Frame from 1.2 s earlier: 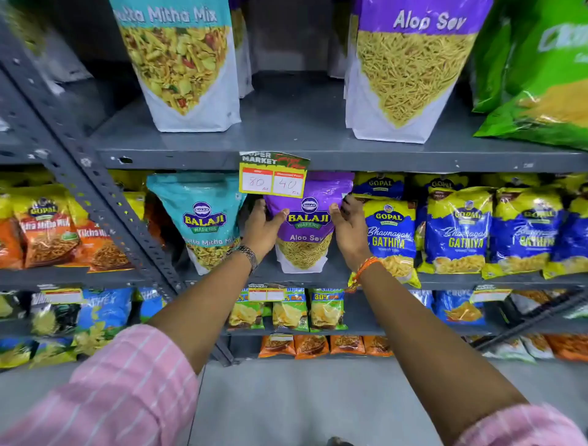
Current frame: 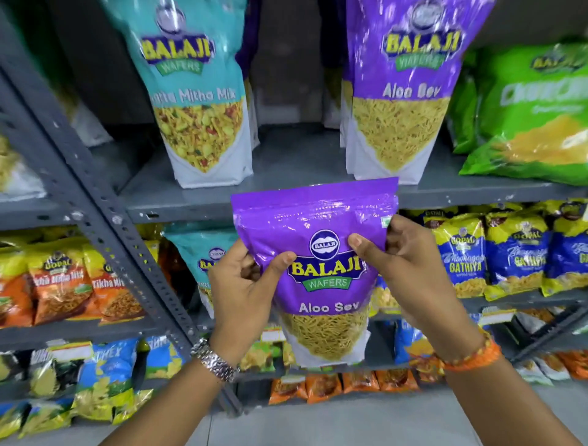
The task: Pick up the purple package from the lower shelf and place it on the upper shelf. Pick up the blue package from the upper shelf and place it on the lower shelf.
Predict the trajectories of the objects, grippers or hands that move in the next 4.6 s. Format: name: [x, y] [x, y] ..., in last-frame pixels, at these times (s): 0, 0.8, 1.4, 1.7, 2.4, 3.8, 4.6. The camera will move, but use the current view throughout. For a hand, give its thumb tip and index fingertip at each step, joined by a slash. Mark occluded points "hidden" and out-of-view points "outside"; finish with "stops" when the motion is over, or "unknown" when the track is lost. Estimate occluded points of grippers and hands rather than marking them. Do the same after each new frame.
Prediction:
purple Balaji Aloo Sev package: [322, 276] [292, 88] stops
teal-blue Balaji Khatta Mitha Mix package: [191, 87] [191, 87] [191, 87] [195, 93] [179, 99] [302, 306] [310, 261]
left hand: [293, 253]/[282, 245] [260, 29]/[237, 44] [174, 88]/[150, 74] [189, 123]/[159, 103] [176, 156]/[129, 132] [297, 346]/[277, 312] [301, 290]/[283, 269]
right hand: [352, 239]/[355, 225] [316, 4]/[338, 35] [310, 75]/[341, 32] [200, 147]/[218, 108] [187, 135]/[207, 107] [306, 342]/[313, 311] [324, 284]/[329, 259]

